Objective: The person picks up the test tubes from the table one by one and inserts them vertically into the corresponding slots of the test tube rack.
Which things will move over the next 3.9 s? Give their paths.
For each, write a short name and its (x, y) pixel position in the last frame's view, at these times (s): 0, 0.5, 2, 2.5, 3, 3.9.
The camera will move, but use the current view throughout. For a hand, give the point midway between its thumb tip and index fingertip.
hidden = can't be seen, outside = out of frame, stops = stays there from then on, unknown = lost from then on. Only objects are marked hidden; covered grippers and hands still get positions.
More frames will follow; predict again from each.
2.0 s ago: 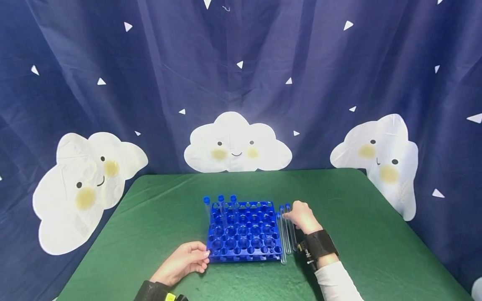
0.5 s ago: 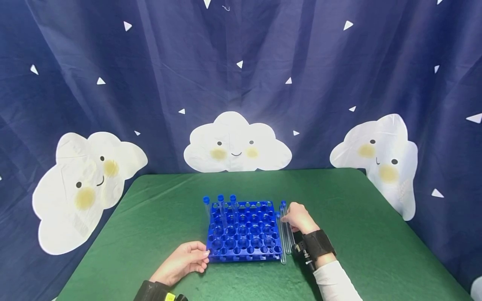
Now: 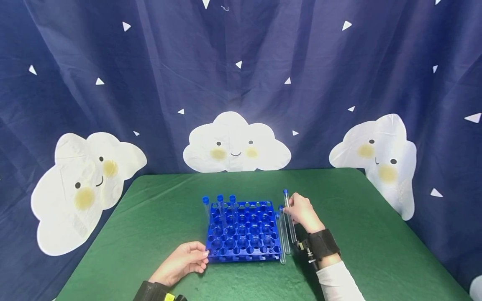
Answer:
clear test tube with blue cap: (290, 217) (286, 205) (252, 205) (248, 211) (248, 214) (246, 214)
right hand: (288, 209) (285, 197) (250, 201) (247, 207) (246, 212) (249, 208)

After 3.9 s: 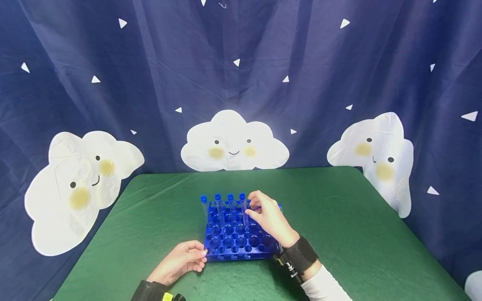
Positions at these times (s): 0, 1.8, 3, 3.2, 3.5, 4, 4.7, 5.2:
clear test tube with blue cap: hidden (283, 228) (282, 228) (281, 227) (281, 225) (283, 219) (278, 205) (269, 201)
right hand: (247, 206) (278, 221) (278, 222) (278, 222) (278, 220) (280, 211) (275, 196) (268, 195)

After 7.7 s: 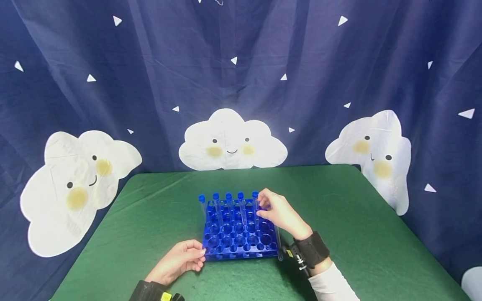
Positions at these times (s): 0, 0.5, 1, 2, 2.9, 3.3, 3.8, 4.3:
clear test tube with blue cap: (277, 236) (277, 236) (277, 236) (278, 234) (284, 215) (282, 205) (277, 198) (272, 201)
right hand: (258, 208) (275, 206) (277, 218) (278, 219) (283, 201) (282, 192) (280, 188) (274, 192)

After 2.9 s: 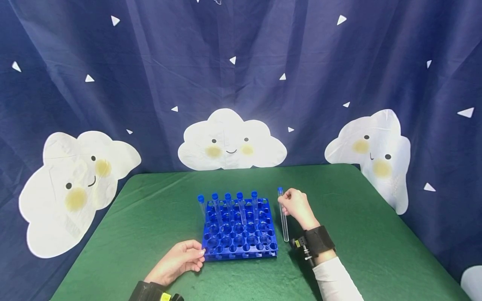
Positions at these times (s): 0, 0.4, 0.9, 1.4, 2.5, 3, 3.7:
clear test tube with blue cap: (283, 215) (281, 205) (276, 198) (271, 200) (268, 211) stops
right hand: (283, 200) (282, 192) (279, 187) (274, 192) (270, 205) stops

